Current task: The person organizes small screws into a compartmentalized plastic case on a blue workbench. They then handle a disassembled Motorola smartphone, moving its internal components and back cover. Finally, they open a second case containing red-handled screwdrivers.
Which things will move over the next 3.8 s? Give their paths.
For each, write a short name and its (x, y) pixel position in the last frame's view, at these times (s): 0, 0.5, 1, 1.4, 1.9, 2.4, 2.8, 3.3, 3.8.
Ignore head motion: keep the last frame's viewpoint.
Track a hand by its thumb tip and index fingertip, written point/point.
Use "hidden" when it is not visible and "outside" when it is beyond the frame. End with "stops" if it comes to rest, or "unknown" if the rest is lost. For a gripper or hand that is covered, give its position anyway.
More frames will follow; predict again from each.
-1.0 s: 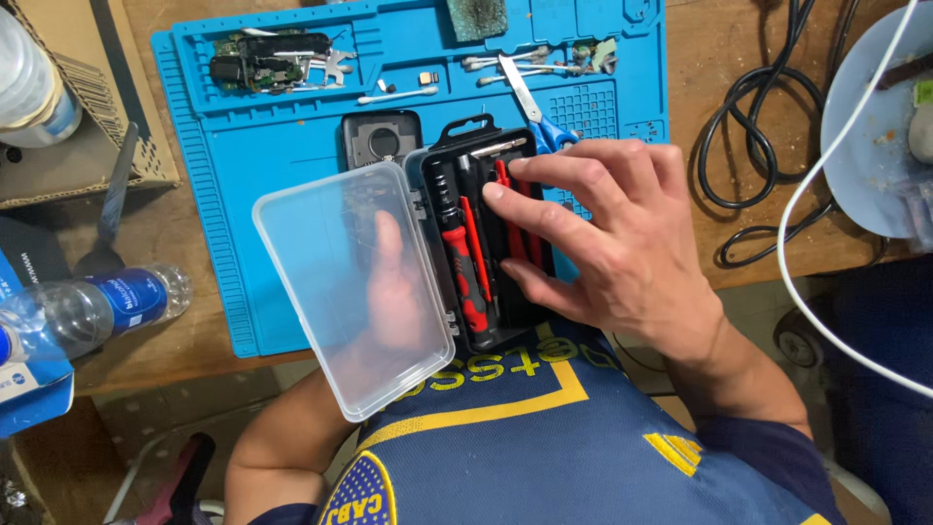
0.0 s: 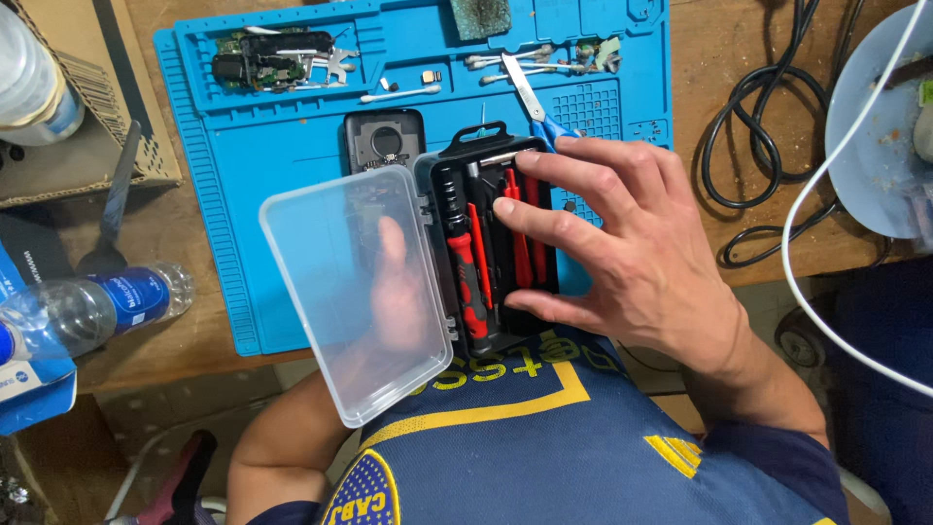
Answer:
black screwdriver case with clear lid: (478, 249) (479, 248) (472, 243) (466, 242) (487, 256) (489, 252) (497, 260) (461, 279) (344, 287)
left hand: (386, 224)/(511, 195) (375, 223)/(509, 179) (355, 229)/(509, 178) (401, 245)/(503, 179) (425, 265)/(506, 222) (423, 260)/(508, 226) (443, 271)/(502, 216) (433, 399)/(338, 225) (411, 399)/(299, 319)
right hand: (498, 309)/(500, 212) (505, 308)/(500, 191) (569, 286)/(588, 148) (584, 274)/(555, 179) (568, 292)/(551, 161) (550, 267)/(558, 129) (557, 292)/(553, 143) (514, 295)/(530, 147) (385, 314)/(401, 173)

